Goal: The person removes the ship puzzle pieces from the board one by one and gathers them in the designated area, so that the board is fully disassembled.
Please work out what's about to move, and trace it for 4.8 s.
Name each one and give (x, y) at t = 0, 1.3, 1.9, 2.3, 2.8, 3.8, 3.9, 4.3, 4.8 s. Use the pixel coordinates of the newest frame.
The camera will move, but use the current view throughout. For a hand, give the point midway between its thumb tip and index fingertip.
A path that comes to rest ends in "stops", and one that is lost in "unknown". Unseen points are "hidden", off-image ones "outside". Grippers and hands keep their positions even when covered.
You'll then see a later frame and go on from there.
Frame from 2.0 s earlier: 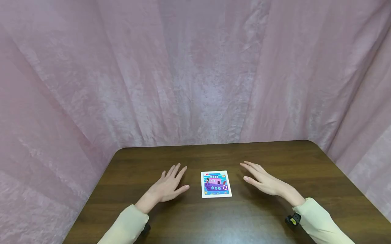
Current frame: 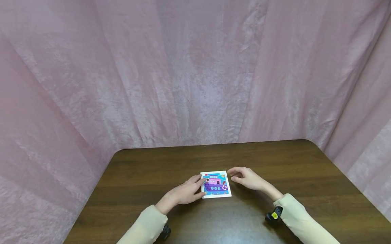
left hand: (204, 186) (209, 187) (211, 187) (215, 189) (216, 191) stops
right hand: (228, 175) (222, 176) (220, 178) (221, 179) (221, 178) (220, 175) (221, 173) (220, 171) (224, 168)

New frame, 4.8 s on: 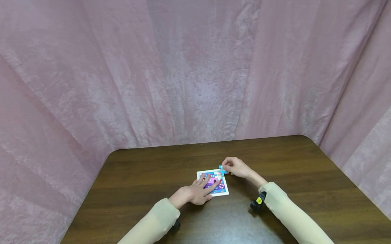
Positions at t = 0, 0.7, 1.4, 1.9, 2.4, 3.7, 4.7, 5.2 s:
blue puzzle piece with sun and cloud: (223, 169) (230, 169) (232, 170) (231, 172) (231, 172) (232, 172) hidden hidden
right hand: (221, 167) (228, 166) (230, 169) (230, 170) (229, 170) (229, 169) (216, 173) (215, 175)

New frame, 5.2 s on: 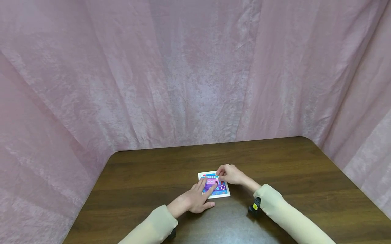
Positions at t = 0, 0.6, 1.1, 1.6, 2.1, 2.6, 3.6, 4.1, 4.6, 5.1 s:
blue puzzle piece with cabin windows: (211, 177) (212, 176) (215, 173) (219, 170) (226, 169) (234, 168) (243, 170) stops
right hand: (217, 176) (215, 175) (217, 171) (221, 170) (227, 166) (235, 166) (245, 167) (245, 169) (242, 165) (235, 165)

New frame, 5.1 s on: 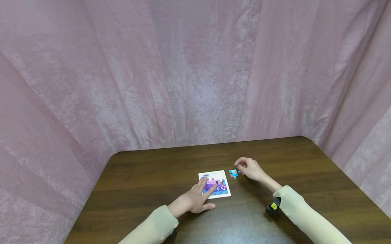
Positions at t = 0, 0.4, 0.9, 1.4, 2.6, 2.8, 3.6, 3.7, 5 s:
right hand: (235, 166) (227, 170) (221, 173) (217, 175) (215, 175) (213, 175) (208, 175) (208, 175) (207, 172)

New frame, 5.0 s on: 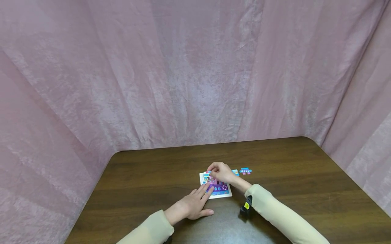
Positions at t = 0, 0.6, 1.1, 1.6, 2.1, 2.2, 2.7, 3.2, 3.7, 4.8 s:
puzzle piece with red logo and teal stripes: (207, 176) (213, 174) (218, 172) (222, 172) (228, 172) (230, 171) (236, 170) (243, 169) (249, 168) (257, 168)
right hand: (208, 172) (213, 171) (218, 169) (221, 168) (227, 167) (228, 167) (235, 166) (242, 165) (248, 164) (256, 165)

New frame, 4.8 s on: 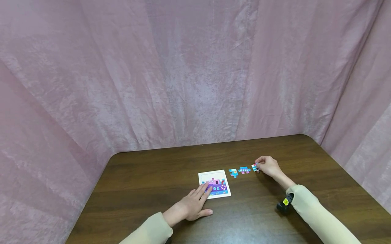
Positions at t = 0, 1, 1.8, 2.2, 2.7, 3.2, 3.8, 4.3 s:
left hand: (211, 198) (211, 198) (211, 198) (211, 199) (211, 198) (211, 198) (215, 201) (218, 202)
right hand: (254, 164) (252, 161) (237, 165) (231, 168) (226, 177) (221, 182) stops

